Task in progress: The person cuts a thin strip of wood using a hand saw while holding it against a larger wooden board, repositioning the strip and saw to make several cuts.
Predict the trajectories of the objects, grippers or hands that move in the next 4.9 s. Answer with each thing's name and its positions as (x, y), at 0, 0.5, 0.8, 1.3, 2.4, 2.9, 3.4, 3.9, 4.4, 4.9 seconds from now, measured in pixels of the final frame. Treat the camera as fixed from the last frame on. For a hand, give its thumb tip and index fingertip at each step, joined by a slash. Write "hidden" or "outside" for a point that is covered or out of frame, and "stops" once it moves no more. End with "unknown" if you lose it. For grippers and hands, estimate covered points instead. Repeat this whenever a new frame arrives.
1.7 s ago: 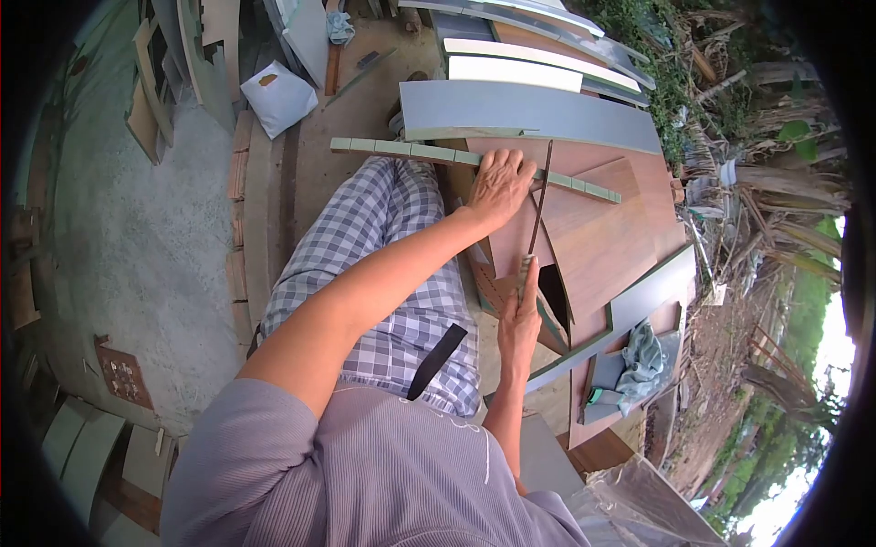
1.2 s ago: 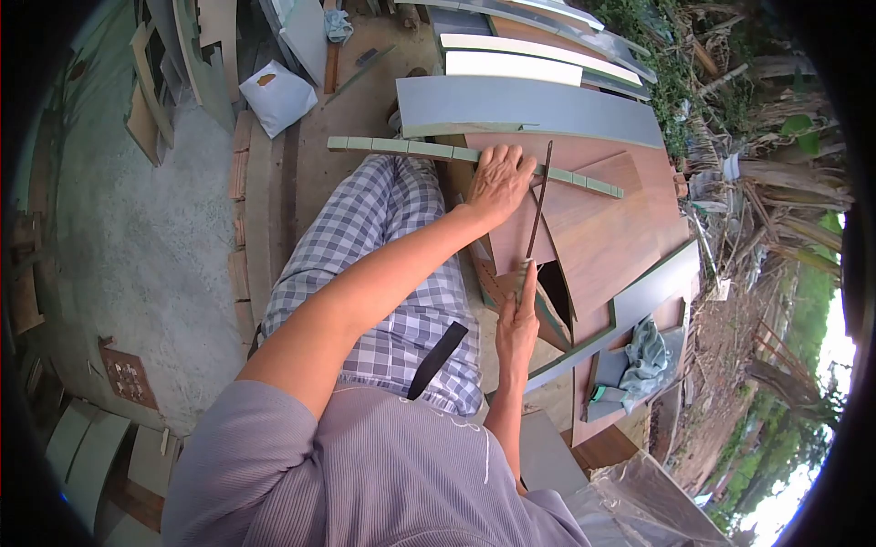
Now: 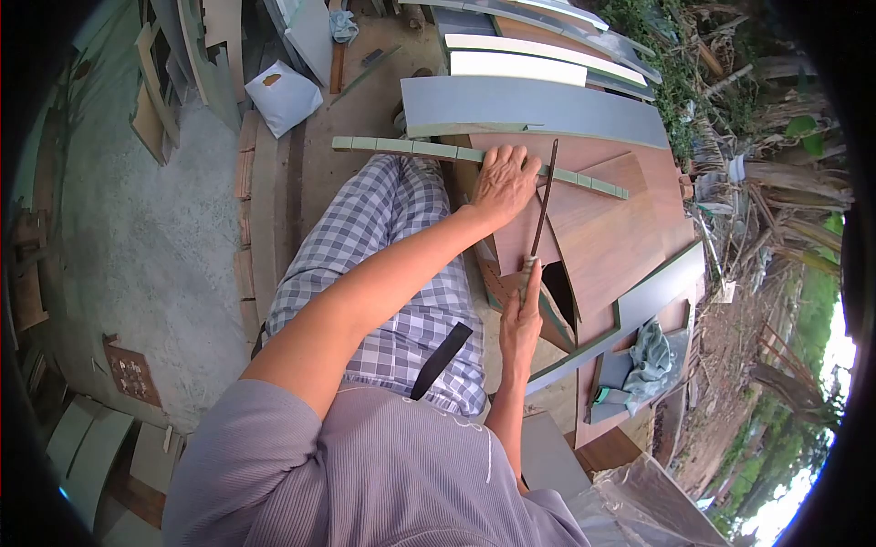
small hand saw: (542, 220) (539, 223) (546, 195) (546, 200) (546, 200) (544, 213) (541, 225) (538, 232) (539, 222) (545, 203)
right hand: (517, 291)/(542, 259) (515, 294)/(538, 263) (526, 267)/(550, 232) (525, 271)/(548, 237) (523, 271)/(546, 237) (520, 283)/(544, 250) (514, 295)/(540, 264) (514, 301)/(538, 270) (513, 294)/(539, 262) (521, 273)/(545, 240)

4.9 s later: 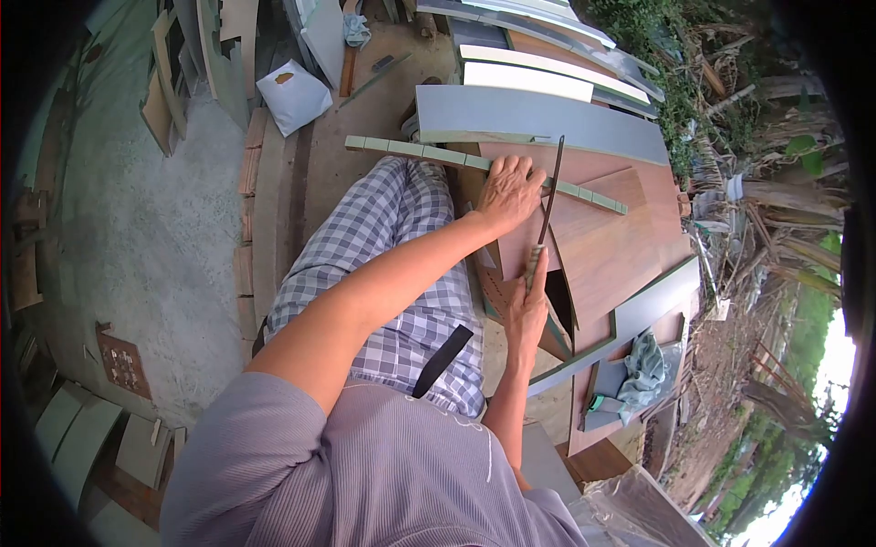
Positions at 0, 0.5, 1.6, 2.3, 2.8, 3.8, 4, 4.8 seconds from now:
small hand saw: (549, 212) (550, 208) (544, 225) (547, 215) (546, 219) (541, 231) (546, 210) (543, 225)
right hand: (523, 278)/(548, 247) (524, 277)/(550, 244) (516, 293)/(543, 261) (520, 285)/(546, 254) (518, 287)/(543, 256) (515, 297)/(541, 267) (521, 279)/(546, 248) (515, 294)/(542, 263)

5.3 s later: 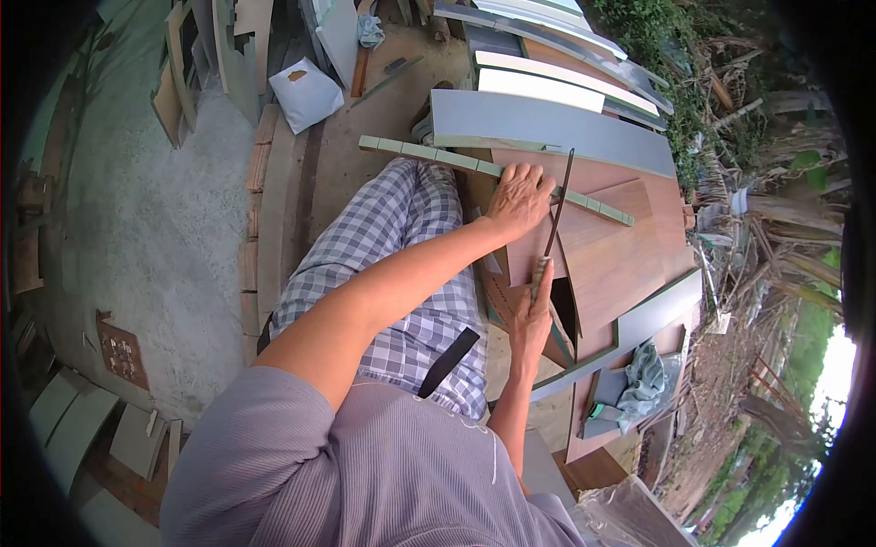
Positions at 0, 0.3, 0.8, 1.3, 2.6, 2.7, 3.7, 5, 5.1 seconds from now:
small hand saw: (556, 224) (551, 241) (549, 242) (552, 229) (552, 233) (549, 240) (557, 218) (551, 233) (549, 241)
right hand: (527, 291)/(554, 261) (521, 307)/(548, 277) (520, 308)/(546, 277) (526, 296)/(552, 265) (523, 299)/(548, 270) (520, 305)/(545, 276) (530, 285)/(555, 254) (524, 298)/(549, 269) (520, 305)/(547, 276)

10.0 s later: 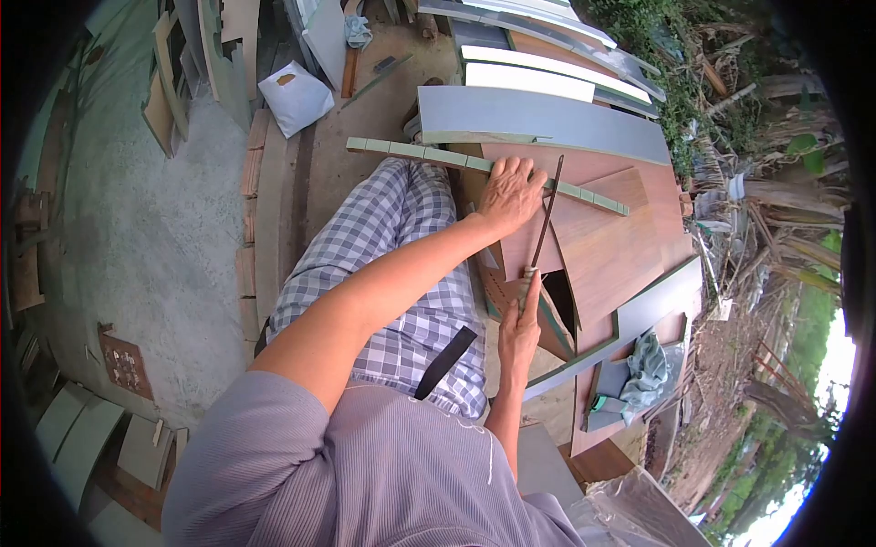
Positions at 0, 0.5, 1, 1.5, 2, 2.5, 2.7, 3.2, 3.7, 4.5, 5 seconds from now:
small hand saw: (543, 234) (544, 232) (547, 220) (549, 216) (550, 213) (547, 219) (548, 218) (551, 207) (552, 210) (545, 220) (549, 207)
thin green wood strip: (491, 167) (492, 168) (493, 167) (493, 168) (492, 166) (491, 167) (492, 167) (497, 169) (509, 173) stops
right hand: (517, 298)/(542, 269) (517, 299)/(543, 268) (522, 289)/(548, 257) (525, 285)/(550, 253) (524, 284)/(548, 251) (522, 288)/(547, 257) (523, 288)/(548, 256) (525, 277)/(551, 246) (523, 283)/(551, 250) (518, 288)/(545, 257) (522, 275)/(546, 244)

